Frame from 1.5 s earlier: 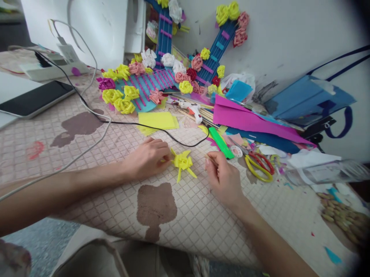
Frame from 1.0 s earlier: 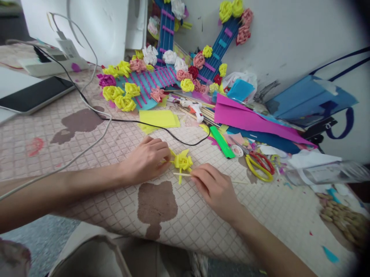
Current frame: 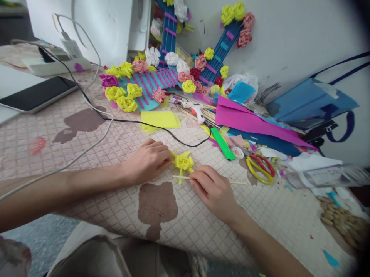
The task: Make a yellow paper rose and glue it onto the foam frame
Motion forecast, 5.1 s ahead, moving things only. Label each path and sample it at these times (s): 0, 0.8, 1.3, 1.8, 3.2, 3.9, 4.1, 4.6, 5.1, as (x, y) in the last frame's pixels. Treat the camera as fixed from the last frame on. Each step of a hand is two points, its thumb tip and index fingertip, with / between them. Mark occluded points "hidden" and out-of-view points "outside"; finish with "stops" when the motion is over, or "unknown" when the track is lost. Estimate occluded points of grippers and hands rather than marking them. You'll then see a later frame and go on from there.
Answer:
wooden skewer: (209, 180) (211, 182) (213, 183) (213, 183) (208, 182) (202, 185) stops
left hand: (172, 162)/(169, 163) (177, 180)/(178, 175) (176, 175)/(177, 176) (175, 178)/(182, 176) (176, 177)/(174, 178) (176, 174)/(172, 177) (176, 175)/(172, 178) (179, 179)/(173, 179) (177, 176)/(173, 178)
right hand: (194, 181)/(189, 179) (191, 181)/(187, 181) (192, 179)/(189, 181) (191, 180)/(189, 181) (189, 181)/(186, 182) (182, 181)/(184, 183) stops

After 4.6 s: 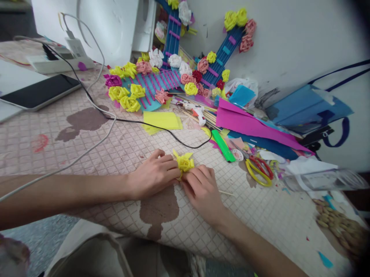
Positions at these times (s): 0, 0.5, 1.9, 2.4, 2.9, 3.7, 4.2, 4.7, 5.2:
left hand: (181, 179)/(174, 179) (179, 177)/(175, 179) (180, 177)/(176, 178) (180, 176)/(174, 178) (180, 176)/(173, 177) (179, 175)/(175, 176) (178, 175)/(175, 177) (174, 171)/(172, 174) (175, 172)/(173, 173)
right hand: (182, 180)/(184, 186) (183, 180)/(184, 185) (185, 180)/(182, 182) (184, 180)/(184, 184) (184, 180)/(183, 182) (183, 179)/(183, 183) (184, 180)/(183, 184) (194, 181)/(198, 181) (194, 184)/(198, 187)

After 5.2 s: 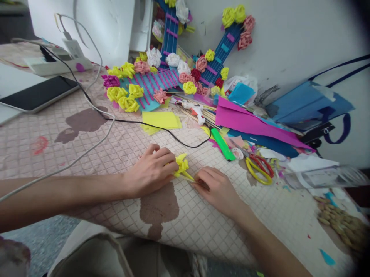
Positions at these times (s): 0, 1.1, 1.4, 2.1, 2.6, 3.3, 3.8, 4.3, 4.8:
yellow paper rose: (182, 165) (182, 165) (181, 165) (184, 163) (187, 161) (189, 157) (190, 161) (185, 161) (184, 161)
wooden skewer: (206, 189) (202, 186) (202, 188) (202, 186) (201, 182) (202, 183) (206, 185) (206, 183) (209, 181)
left hand: (174, 171)/(172, 172) (175, 173)/(171, 174) (176, 173)/(172, 175) (177, 174)/(177, 174) (182, 168)/(182, 166) (183, 164)/(186, 163) (179, 168)/(182, 168) (182, 175)/(178, 173) (179, 173)/(178, 174)
right hand: (194, 183)/(198, 186) (184, 179)/(184, 181) (181, 181)/(181, 183) (185, 179)/(185, 183) (191, 173)/(190, 176) (195, 173)/(192, 174) (190, 175)/(187, 177) (188, 178)/(185, 179) (186, 178)/(182, 175)

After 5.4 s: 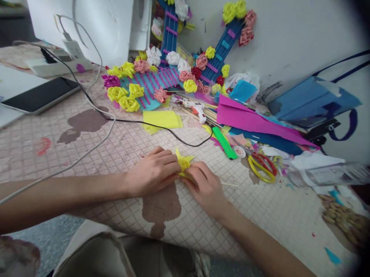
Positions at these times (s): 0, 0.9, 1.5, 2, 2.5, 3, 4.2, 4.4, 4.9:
yellow paper rose: (183, 163) (184, 164) (184, 163) (183, 166) (179, 166) (173, 165) stops
wooden skewer: (207, 179) (210, 180) (210, 181) (218, 179) (227, 156) (207, 144) stops
white hot glue gun: (198, 108) (198, 108) (198, 108) (198, 108) (198, 108) (196, 108) (217, 155) (210, 159) (199, 163)
left hand: (179, 173)/(176, 175) (182, 175)/(177, 172) (179, 171)/(176, 173) (176, 169)/(172, 172) (172, 170)/(170, 175) (166, 168)/(162, 175) (166, 168)/(168, 169) stops
right hand: (184, 178)/(183, 174) (185, 175)/(183, 177) (185, 175)/(183, 177) (217, 183)/(212, 182) (216, 151)/(215, 151) (202, 116)/(207, 118) (217, 173)/(213, 164) (211, 175)/(210, 168) (205, 174)/(211, 173)

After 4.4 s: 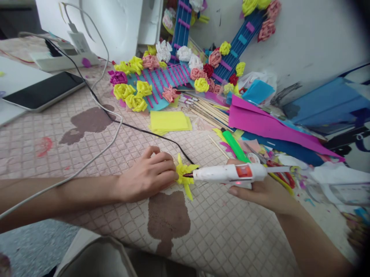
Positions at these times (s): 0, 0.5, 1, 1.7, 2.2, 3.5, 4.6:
yellow paper rose: (184, 174) (184, 172) (184, 172) (186, 172) (190, 172) (190, 170) (193, 169)
white hot glue gun: (230, 174) (216, 177) (216, 179) (220, 182) (234, 159) (200, 107) (202, 108)
left hand: (175, 178)/(176, 179) (175, 176)/(177, 180) (176, 177)/(177, 180) (178, 175)/(177, 178) (182, 174)/(180, 175) (182, 174)/(180, 175) (184, 172)/(184, 171)
right hand: (227, 190)/(225, 180) (219, 188)/(227, 187) (219, 187)/(229, 189) (223, 192)/(232, 192) (229, 174)/(227, 171) (204, 119)/(206, 112) (191, 176)/(191, 154)

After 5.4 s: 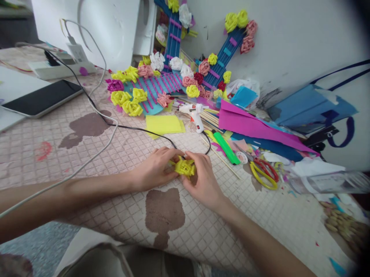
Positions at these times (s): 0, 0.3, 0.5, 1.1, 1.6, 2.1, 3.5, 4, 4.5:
yellow paper rose: (185, 167) (185, 166) (185, 166) (183, 164) (181, 158) (192, 157) (189, 165) stops
wooden skewer: (223, 160) (223, 160) (223, 160) (223, 160) (223, 160) (226, 155) (214, 169) (207, 167) (203, 167)
left hand: (178, 172)/(185, 157) (179, 171)/(184, 157) (178, 172)/(185, 156) (175, 169)/(184, 155) (173, 164)/(177, 148) (182, 162)/(188, 145) (180, 170)/(187, 154) (181, 173)/(188, 158) (180, 173)/(188, 158)
right hand: (186, 175)/(184, 153) (190, 176)/(191, 152) (186, 176)/(187, 152) (184, 174)/(184, 150) (219, 153)/(216, 147) (219, 154)/(218, 155) (199, 172)/(202, 150) (192, 177)/(199, 149) (189, 176)/(196, 148)

